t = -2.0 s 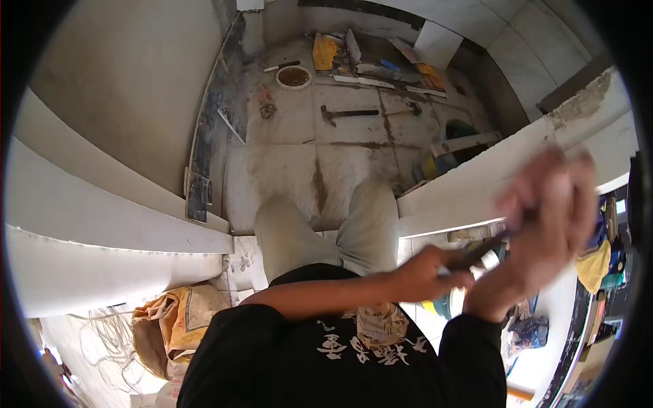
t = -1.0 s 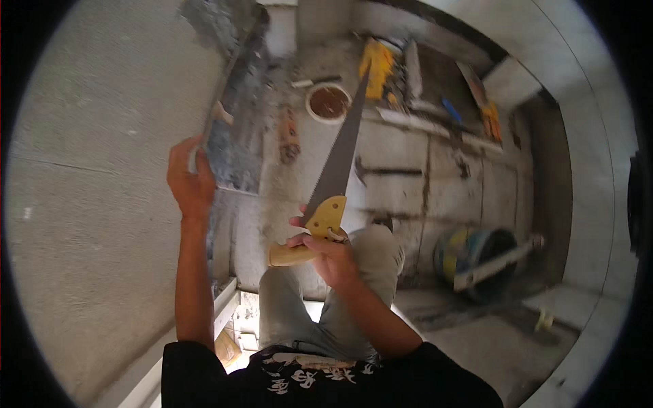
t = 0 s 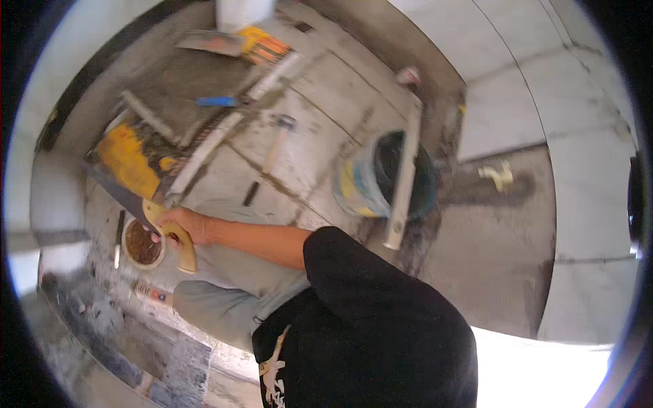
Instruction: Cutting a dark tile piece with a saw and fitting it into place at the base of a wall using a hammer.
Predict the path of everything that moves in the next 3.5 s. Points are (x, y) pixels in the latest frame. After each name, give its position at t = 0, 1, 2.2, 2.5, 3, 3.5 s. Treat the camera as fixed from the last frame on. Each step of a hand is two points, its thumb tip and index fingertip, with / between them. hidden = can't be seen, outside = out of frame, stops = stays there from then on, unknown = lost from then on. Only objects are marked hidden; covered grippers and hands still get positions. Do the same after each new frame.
hand saw with yellow handle: (141, 207) (280, 158) (166, 233) (175, 222) (178, 319) (177, 320)
silver spirit level: (406, 171) (406, 171) (406, 171) (406, 171) (413, 132) (379, 89)
left hand: outside (247, 196)/(245, 177) (164, 226)/(171, 217) (169, 213)/(179, 204) (162, 315)/(162, 297) (167, 319)/(166, 304)
right hand: (157, 221)/(153, 231) (284, 202)/(295, 171) (413, 204)/(406, 207) (420, 195)/(416, 199) (402, 160)/(416, 153) (384, 103)/(393, 99)

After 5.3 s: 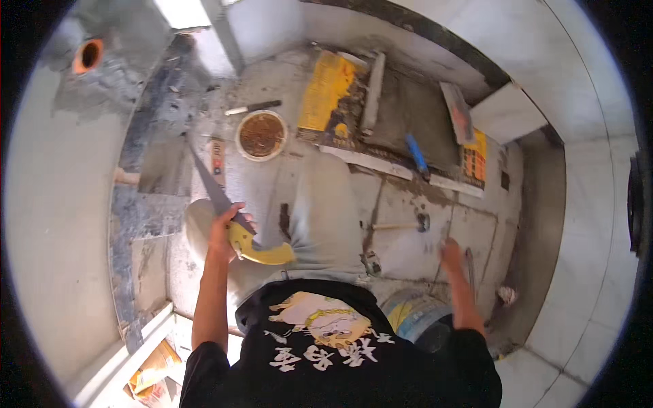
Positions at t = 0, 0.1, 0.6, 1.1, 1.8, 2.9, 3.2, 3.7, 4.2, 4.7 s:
hand saw with yellow handle: (227, 212) (232, 211) (191, 250) (232, 190) (320, 150) (311, 146) (284, 149) (252, 178) (258, 128) (258, 132)
long dark board with side pieces: (130, 189) (130, 189) (130, 189) (130, 189) (116, 231) (175, 293) (204, 281) (221, 276) (220, 262) (215, 251)
claw hammer with black handle: (286, 219) (286, 219) (350, 207) (361, 234) hidden hidden hidden hidden hidden hidden
left hand: (239, 206)/(248, 203) (236, 210)/(244, 207) (188, 241)/(196, 236) (230, 182)/(248, 184) (129, 168)/(122, 165) (171, 321)/(172, 322) (194, 302)/(194, 304) (207, 291)/(208, 296) (199, 262)/(196, 257) (215, 217)/(211, 216)
right hand: (442, 260)/(446, 250) (390, 232)/(391, 222) (346, 213)/(343, 207) (329, 192)/(330, 163) (328, 170)/(330, 147) (328, 159)/(322, 156) (311, 161)/(309, 159) (279, 183)/(279, 182) (276, 147)/(279, 128) (314, 93)/(318, 94)

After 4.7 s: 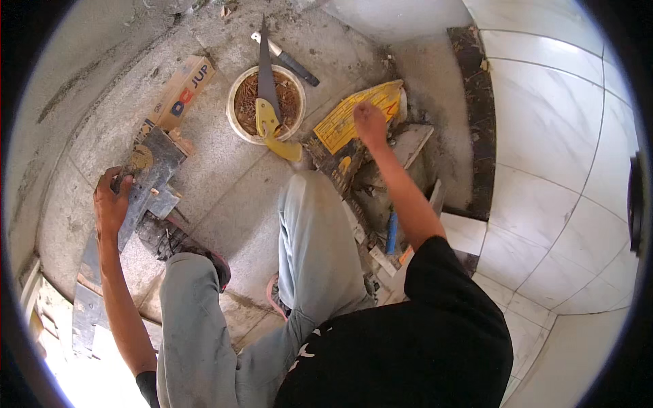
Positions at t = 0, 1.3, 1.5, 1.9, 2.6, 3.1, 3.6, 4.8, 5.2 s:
hand saw with yellow handle: (267, 100) (267, 100) (267, 100) (272, 96) (221, 177) (208, 190) (208, 169) (199, 182) (206, 188)
long dark board with side pieces: (114, 233) (85, 256) (86, 264) (91, 262) (98, 249) (100, 249) (101, 238) (104, 248) (108, 245)
black and white stick-shaped tool: (287, 59) (147, 222) (144, 232) (144, 232) (144, 232) (144, 232) (144, 232) hidden hidden
left hand: (130, 178)/(124, 170) (125, 145)/(118, 134) (116, 161)/(112, 150) (124, 160)/(121, 151) (142, 155)/(138, 139) (150, 129)/(148, 131) (154, 109)/(150, 107) (156, 126)/(157, 128) (159, 127)/(159, 127)
right hand: (354, 107)/(354, 109) (181, 180)/(189, 168) (231, 161)/(235, 151) (271, 140)/(281, 118) (255, 204)/(251, 185) (237, 203)/(244, 209) (240, 188)/(245, 200) (229, 198)/(229, 196) (233, 204)/(236, 197)

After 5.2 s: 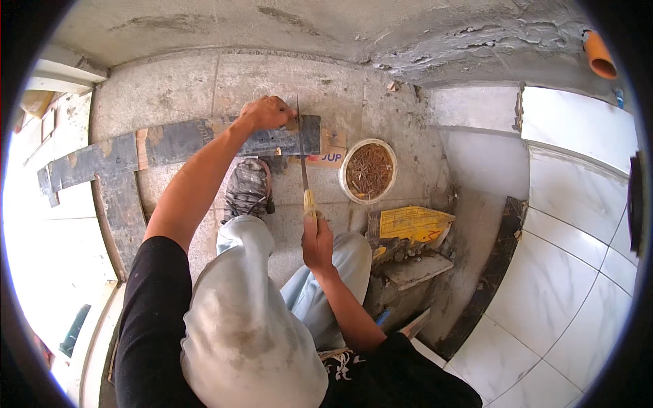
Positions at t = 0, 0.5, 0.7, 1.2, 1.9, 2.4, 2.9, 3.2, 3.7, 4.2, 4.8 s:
hand saw with yellow handle: (306, 186) (311, 177) (295, 140) (297, 141) (306, 180) (307, 147) (314, 200) (314, 153) (310, 135) (303, 137) (317, 140)
left hand: (296, 113)/(289, 113) (300, 111)/(293, 111) (288, 115)/(285, 112) (295, 111)/(288, 107) (282, 124)/(283, 114) (287, 126)/(288, 115) (282, 127)/(284, 117) (282, 122)/(282, 112) (285, 123)/(283, 115) (280, 123)/(277, 117) (278, 125)/(278, 118)
right hand: (310, 213)/(308, 210) (312, 200)/(314, 192) (300, 170)/(304, 157) (309, 175)/(310, 169) (308, 206)/(310, 203) (305, 169)/(308, 162) (315, 227)/(314, 223) (307, 182)/(310, 177) (311, 164)/(309, 162) (302, 161)/(304, 156) (303, 175)/(304, 173)

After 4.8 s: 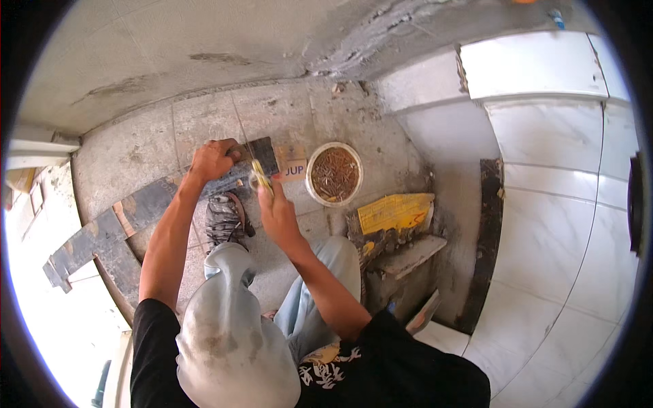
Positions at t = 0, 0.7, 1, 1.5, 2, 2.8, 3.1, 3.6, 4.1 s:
hand saw with yellow handle: (254, 163) (262, 206) (254, 150) (253, 158) (241, 172) (263, 161) (265, 199) (270, 214) (277, 225)
long dark board with side pieces: (148, 204) (143, 210) (149, 203) (147, 205) (133, 217) (147, 201) (146, 205) stops
right hand: (265, 196)/(267, 192) (275, 233)/(279, 223) (261, 187)/(267, 180) (264, 190)/(268, 189) (252, 206)/(260, 202) (268, 202)/(276, 195) (272, 235)/(277, 226) (279, 239)/(285, 233) (282, 247)/(290, 241)

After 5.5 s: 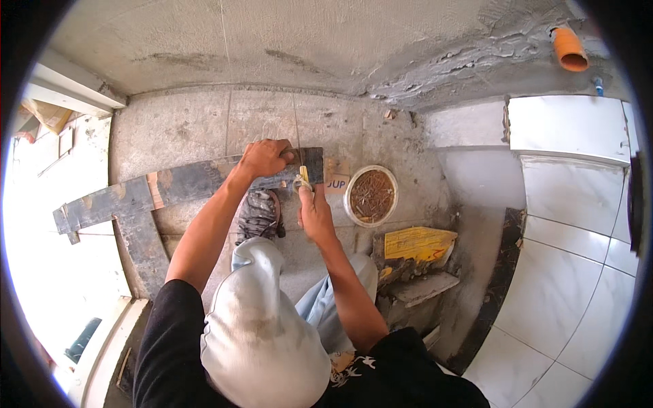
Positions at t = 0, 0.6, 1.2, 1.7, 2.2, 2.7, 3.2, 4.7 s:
hand saw with yellow handle: (302, 166) (308, 172) (309, 173) (306, 170) (305, 182) (304, 203) (305, 201) (300, 209)
right hand: (306, 188)/(307, 189) (310, 200)/(313, 202) (312, 197)/(313, 198) (312, 201)/(311, 200) (310, 213)/(312, 212) (306, 225)/(309, 224) (306, 230)/(312, 230) (308, 233)/(311, 233)

